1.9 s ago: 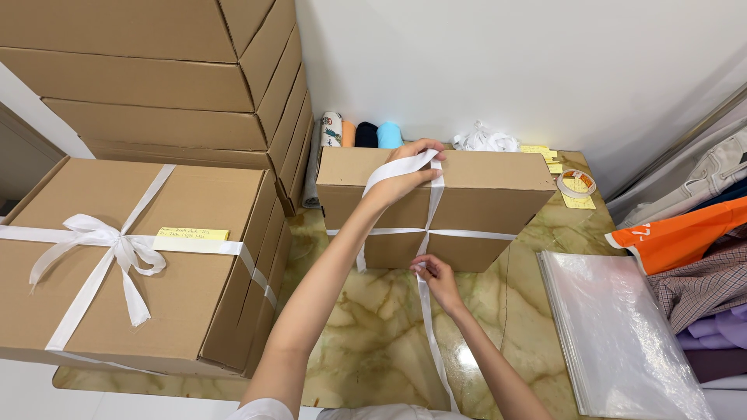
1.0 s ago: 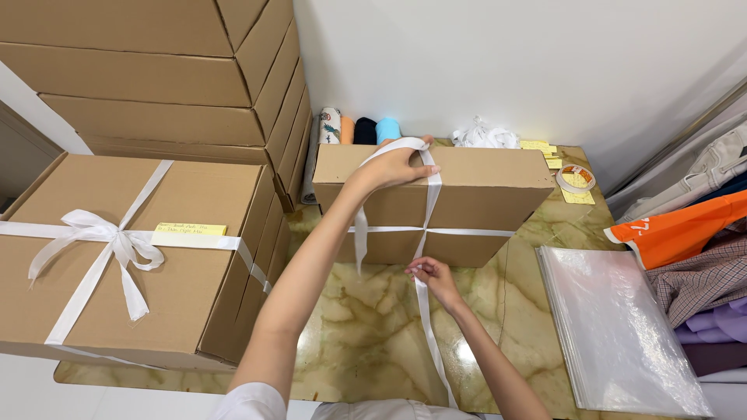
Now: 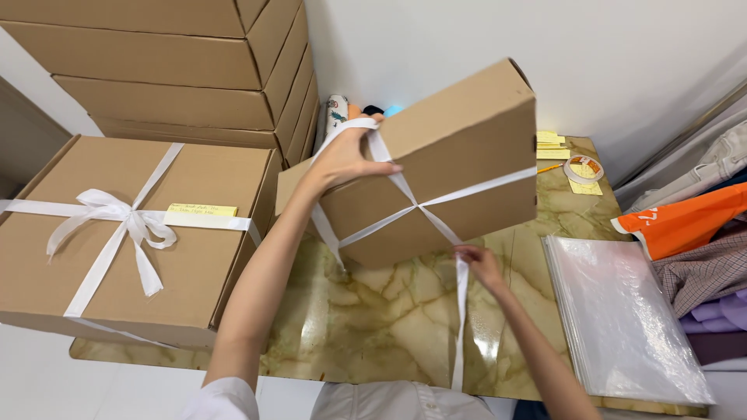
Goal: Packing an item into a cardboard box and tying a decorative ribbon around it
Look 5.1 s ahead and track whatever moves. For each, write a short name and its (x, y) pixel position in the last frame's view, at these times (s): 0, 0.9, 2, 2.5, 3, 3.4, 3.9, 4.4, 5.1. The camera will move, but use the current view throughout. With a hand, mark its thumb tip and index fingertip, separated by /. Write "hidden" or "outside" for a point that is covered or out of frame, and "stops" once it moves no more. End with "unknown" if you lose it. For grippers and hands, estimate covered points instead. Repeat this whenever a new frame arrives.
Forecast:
brown cardboard box: (418, 175) (399, 194) (415, 257) (421, 260) stops
white ribbon: (418, 207) (397, 237) (431, 247) (440, 256) (430, 257) stops
left hand: (400, 176)/(389, 120) (360, 231)/(369, 151) (413, 322)/(426, 311) (420, 293)/(424, 291) (434, 234)/(439, 236) (431, 205)/(430, 197) (412, 322)/(407, 313) (408, 322)/(413, 318) (418, 292)/(415, 286)
right hand: (459, 254)/(453, 244) (474, 210)/(460, 215) (441, 205)/(446, 206) (440, 230)/(444, 234) (424, 273)/(425, 273) (422, 279)/(422, 276) (424, 277)/(424, 275) (430, 268)/(430, 267) (430, 278)/(429, 280)

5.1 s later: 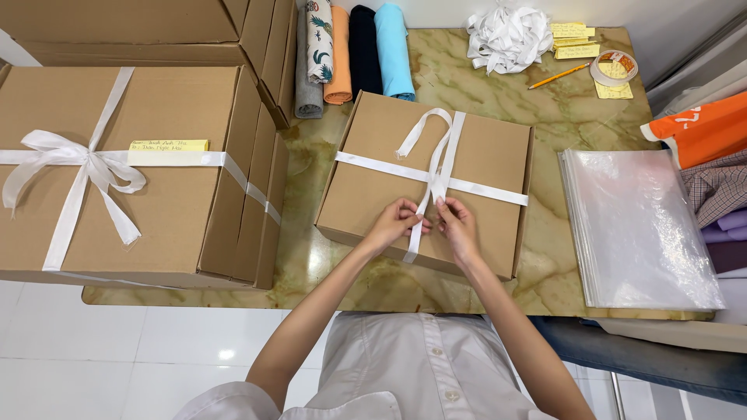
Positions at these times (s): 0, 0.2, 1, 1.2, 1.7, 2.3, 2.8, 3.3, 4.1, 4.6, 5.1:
left hand: (425, 216)/(421, 210) (427, 208)/(417, 195) (440, 188)/(438, 193) (439, 188)/(438, 190) (441, 190)/(438, 193) (428, 183)/(431, 192) (436, 193)/(435, 192) (433, 188)/(434, 194) (443, 199)/(440, 200) (442, 197)/(439, 200) (438, 193)/(436, 197)
right hand: (438, 201)/(436, 202) (439, 200)/(436, 202) (417, 213)/(413, 227) (451, 185)/(444, 192) (441, 161)/(442, 170) (431, 176)/(437, 183) (435, 163)/(434, 175) (436, 164)/(441, 171) (436, 181)/(439, 188) (431, 184)/(433, 194) (438, 182)/(436, 190)

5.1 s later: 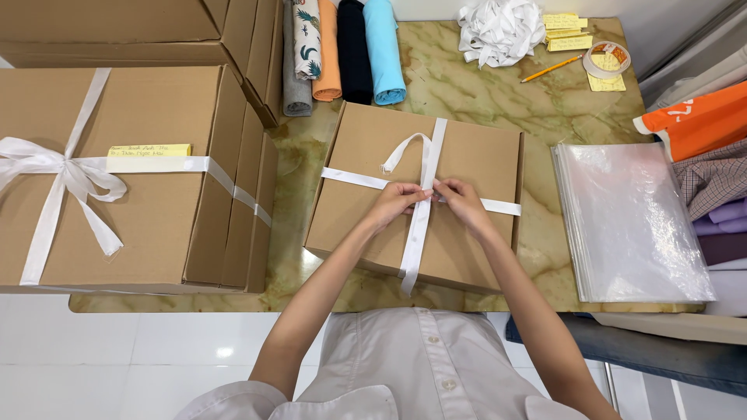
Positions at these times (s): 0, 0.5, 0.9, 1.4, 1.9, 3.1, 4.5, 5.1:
left hand: (432, 193)/(430, 196) (436, 196)/(435, 199) (421, 194)/(421, 197) (428, 196)/(425, 201) (424, 198)/(417, 202) (428, 185)/(430, 189) (424, 188)/(415, 181) (413, 168)/(403, 166)
right hand: (431, 181)/(430, 189) (431, 183)/(429, 187) (428, 195)/(427, 190) (427, 189)/(407, 205) (419, 194)/(402, 208) (440, 189)/(453, 192) (440, 193)/(440, 179) (431, 187)/(429, 179)

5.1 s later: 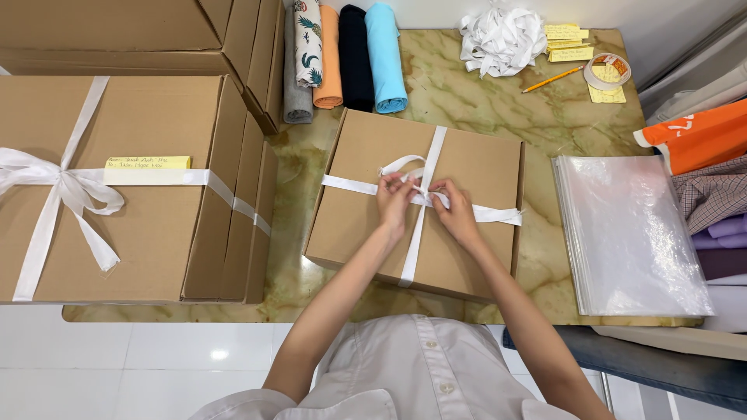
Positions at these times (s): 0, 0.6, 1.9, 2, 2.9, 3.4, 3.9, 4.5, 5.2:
left hand: (413, 175)/(402, 173) (368, 177)/(371, 174) (361, 186)/(362, 178) (354, 183)/(354, 173) (408, 199)/(404, 196) (407, 199)/(402, 198) (400, 199)/(401, 199) (381, 202)/(372, 179) (408, 204)/(395, 197)
right hand: (430, 195)/(428, 187) (437, 201)/(431, 191) (434, 206)/(423, 205) stops

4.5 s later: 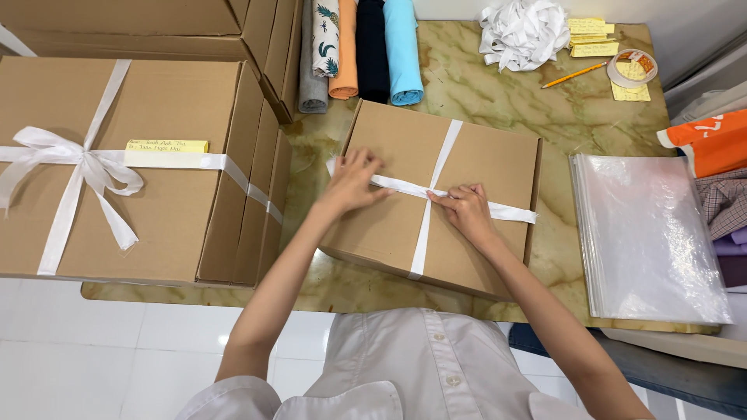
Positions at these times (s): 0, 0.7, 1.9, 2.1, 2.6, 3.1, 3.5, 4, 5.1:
left hand: (392, 194)/(383, 171) (419, 197)/(406, 190) (426, 160)/(426, 159) (427, 162)/(427, 159) (432, 164)/(432, 160) (434, 175)/(419, 162) (432, 179)/(433, 170) (426, 178)/(429, 170) (423, 174)/(415, 163)

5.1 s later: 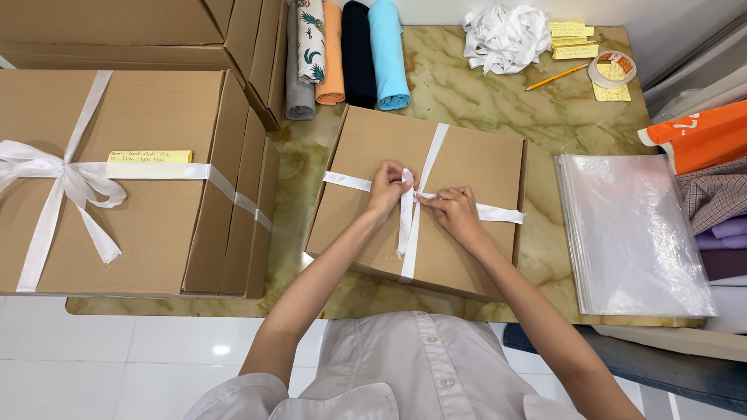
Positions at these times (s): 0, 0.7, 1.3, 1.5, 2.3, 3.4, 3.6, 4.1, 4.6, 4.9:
left hand: (413, 180)/(404, 170) (412, 171)/(405, 171) (422, 164)/(413, 174) (422, 164)/(412, 176) (414, 176)/(406, 164) (413, 166)/(415, 166) (420, 168)/(422, 169) (425, 178)/(429, 182) (425, 175)/(427, 178) (421, 177)/(423, 179)
right hand: (433, 205)/(420, 204) (434, 205)/(420, 205) (434, 206)/(422, 206) (434, 205)/(422, 205) (435, 205)/(421, 204) (435, 204)/(420, 203) (436, 204)/(423, 203) (442, 199)/(435, 186) (445, 190)/(450, 186) (438, 194)/(440, 207)

